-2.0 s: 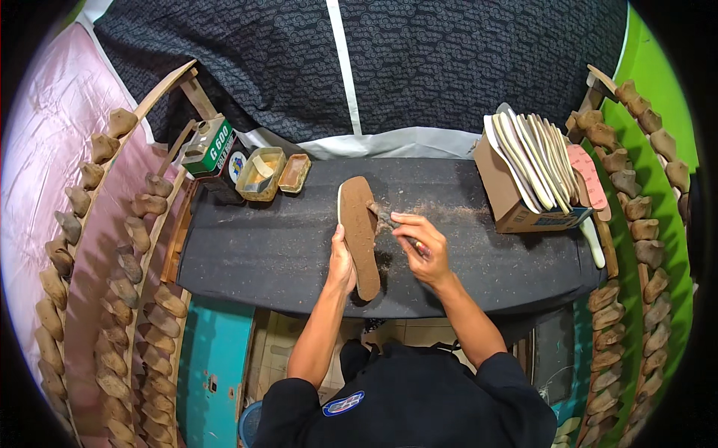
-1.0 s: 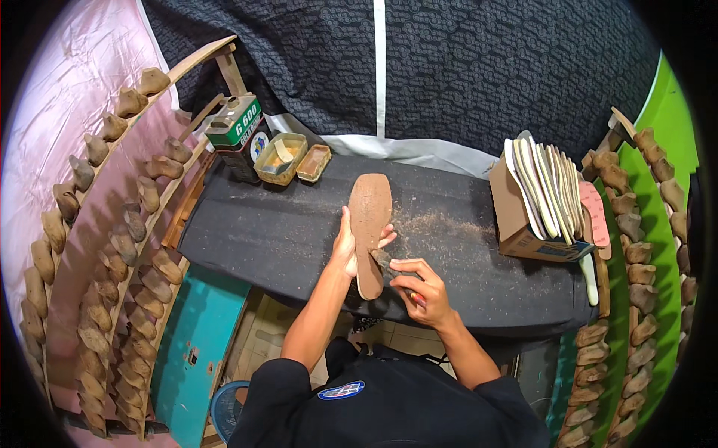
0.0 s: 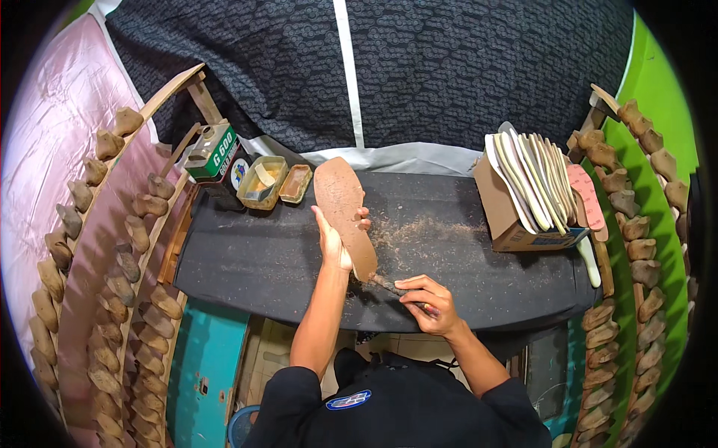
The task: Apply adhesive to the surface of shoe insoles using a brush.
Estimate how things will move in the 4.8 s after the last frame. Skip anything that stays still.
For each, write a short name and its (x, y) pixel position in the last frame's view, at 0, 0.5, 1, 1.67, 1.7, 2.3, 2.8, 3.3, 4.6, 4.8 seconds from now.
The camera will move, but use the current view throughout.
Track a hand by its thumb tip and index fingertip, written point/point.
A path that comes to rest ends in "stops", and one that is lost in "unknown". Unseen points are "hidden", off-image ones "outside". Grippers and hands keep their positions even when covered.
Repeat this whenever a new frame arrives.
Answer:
plain brown insole: (344, 217) (318, 228) (235, 196) (216, 191) (217, 192) (218, 198) (231, 207) (248, 267) outside outside
red-handled glue brush: (393, 288) (365, 199) (287, 234) (306, 166) (306, 165) (301, 170) (300, 176) stops
left hand: (310, 205)/(350, 190) (307, 222)/(340, 217) (244, 197)/(278, 188) (228, 202)/(259, 193) (229, 202)/(260, 194) (236, 202)/(264, 193) (246, 208)/(274, 196) (250, 262)/(278, 243) outside outside
right hand: (404, 304)/(403, 299) (376, 215)/(372, 207) (302, 252)/(291, 246) (312, 177)/(309, 170) (312, 177)/(308, 171) (307, 189)/(302, 181) (294, 207)/(290, 194) (298, 263)/(291, 239) outside/(280, 438) outside/(288, 440)

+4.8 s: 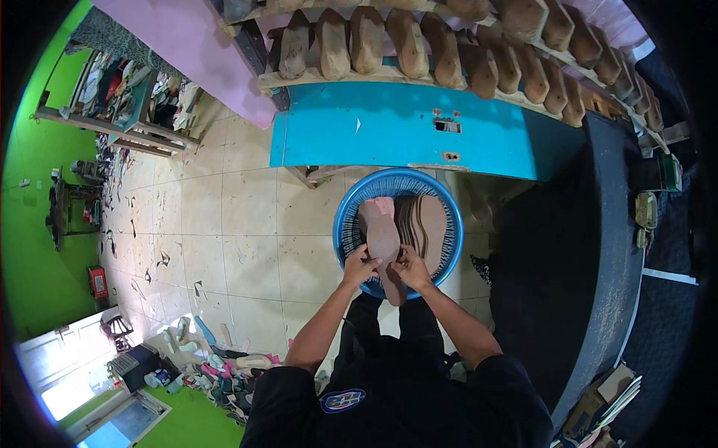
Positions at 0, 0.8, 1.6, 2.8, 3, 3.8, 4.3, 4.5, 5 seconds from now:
plain brown insole: (384, 248) (371, 229) (369, 228) (373, 227) (375, 226) (539, 359) hidden hidden hidden
left hand: (382, 259)/(376, 242) (367, 245)/(351, 224) (366, 253)/(361, 230) (372, 247)/(363, 231) (382, 248)/(379, 235) (590, 365)/(592, 365) (592, 410)/(591, 413) (605, 408)/(605, 411) (608, 406)/(608, 408)
right hand: (392, 264)/(402, 243) (374, 248)/(383, 230) (372, 262)/(379, 247) (381, 264)/(387, 247) (398, 263)/(404, 250) (563, 402)/(566, 400) (566, 434)/(568, 433) (579, 436)/(582, 436) (584, 432)/(590, 429)

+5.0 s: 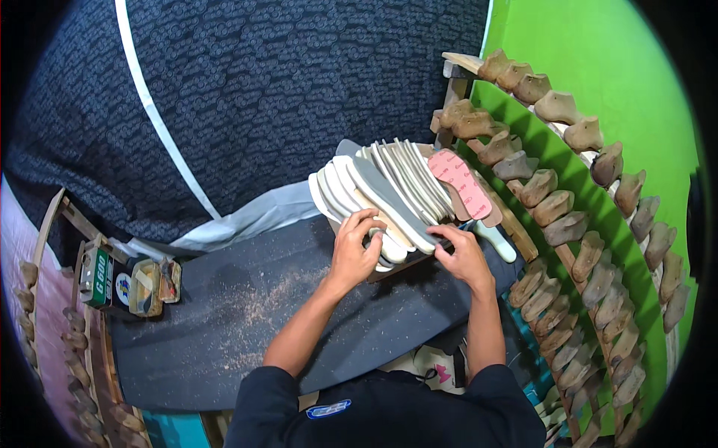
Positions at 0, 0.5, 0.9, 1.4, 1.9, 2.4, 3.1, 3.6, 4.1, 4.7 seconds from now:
red-handled glue brush: (169, 278) (169, 278) (169, 278) (169, 278) (169, 278) (169, 278) (171, 270) (171, 268) (174, 274) (162, 262)
brown insole with black markings: hidden (412, 198) (424, 189) (302, 260) (197, 311) (146, 329) (161, 323) (161, 314) stops
left hand: (377, 234)/(382, 226) (378, 234)/(382, 223) (377, 246)/(381, 228) (300, 247)/(295, 220) (191, 304)/(186, 289) (128, 325)/(137, 309) (146, 313)/(158, 302) (148, 305)/(161, 294) (150, 308)/(162, 297) (139, 312)/(158, 294)
right hand: (440, 243)/(434, 227) (437, 225)/(438, 214) (456, 229)/(456, 213) (354, 295)/(346, 284) (239, 332)/(240, 325) (187, 326)/(187, 319) (192, 279)/(178, 276) (185, 269)/(178, 265) (187, 278)/(179, 276) (175, 267)/(174, 260)

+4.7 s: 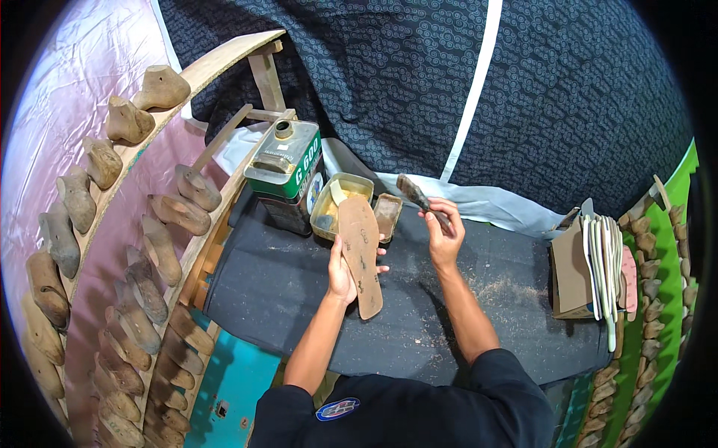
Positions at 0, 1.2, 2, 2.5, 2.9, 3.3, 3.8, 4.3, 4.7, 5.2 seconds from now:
red-handled glue brush: (423, 203) (411, 212) (391, 263) (385, 282) (384, 310) (386, 328) (386, 349) (441, 279) (412, 275) (390, 328)
brown insole with black markings: (360, 254) (367, 253) (367, 267) (359, 268) (359, 269) (350, 262) (343, 251) (367, 268) (379, 275) (347, 245)
left hand: (336, 235)/(371, 227) (348, 239)/(379, 230) (350, 247)/(372, 241) (334, 245)/(366, 237) (321, 245)/(367, 237) (310, 239)/(356, 225) (302, 224)/(345, 211) (339, 240)/(380, 230) (359, 246)/(393, 241) (313, 222)/(359, 206)
right hand: (425, 214)/(428, 206) (418, 220)/(417, 213) (392, 273)/(393, 268) (384, 291)/(385, 285) (384, 316)/(385, 311) (389, 336)/(389, 333) (391, 354)/(387, 352) (444, 287)/(444, 282) (414, 288)/(412, 283) (396, 336)/(394, 334)

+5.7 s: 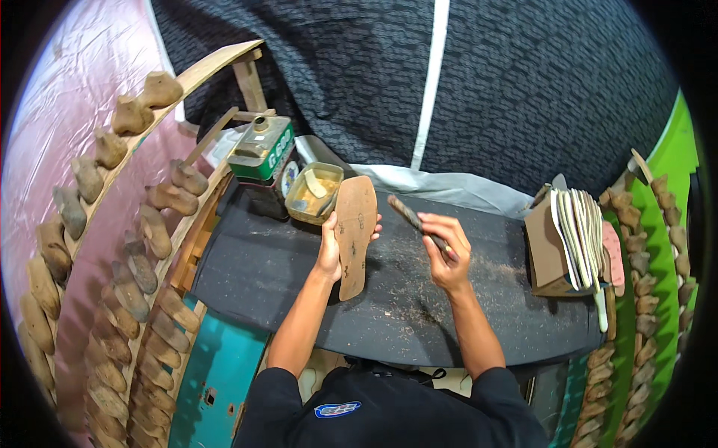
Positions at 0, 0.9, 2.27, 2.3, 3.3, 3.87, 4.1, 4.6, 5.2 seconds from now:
red-handled glue brush: (414, 221) (464, 261) (487, 310) (490, 306) (447, 303) (356, 271) (352, 294) (371, 192) (359, 192)
brown insole with black markings: (355, 235) (417, 256) (421, 261) (419, 263) (390, 267) (334, 246) (298, 239) (309, 244) (309, 254)
left hand: (330, 210)/(370, 207) (396, 229)/(429, 223) (379, 236)/(421, 213) (377, 237)/(420, 214) (349, 266)/(378, 230) (300, 238)/(337, 222) (265, 233)/(298, 212) (275, 229)/(312, 216) (278, 239)/(311, 226)
right hand: (425, 237)/(425, 229) (468, 281)/(470, 273) (491, 321)/(492, 317) (496, 317)/(496, 313) (451, 313)/(453, 309) (373, 292)/(368, 288) (365, 304)/(363, 300) (375, 198)/(369, 190) (359, 215)/(356, 202)

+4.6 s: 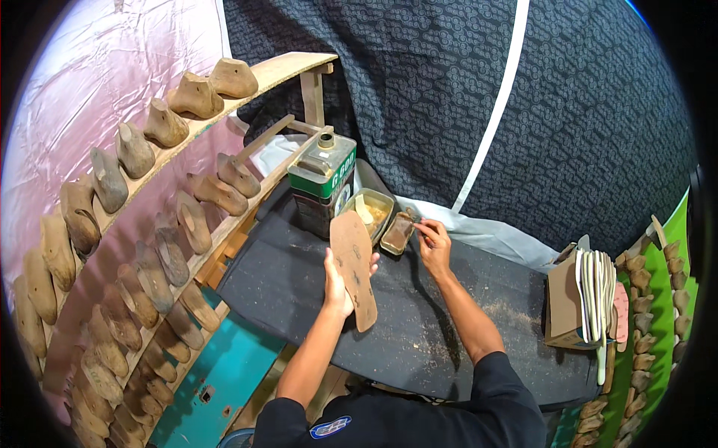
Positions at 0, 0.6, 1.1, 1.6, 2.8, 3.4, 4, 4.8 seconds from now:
red-handled glue brush: (416, 226) (403, 224) stops
brown insole with black markings: (353, 268) (350, 277) (353, 294) (338, 388) outside outside stops
left hand: (324, 247)/(360, 241) (322, 257)/(355, 250) (320, 279)/(353, 268) (308, 389)/(325, 369) outside outside outside outside
right hand: (419, 233)/(415, 224) (400, 246)/(399, 233) (380, 290)/(380, 271) (351, 397)/(344, 372) outside outside outside outside

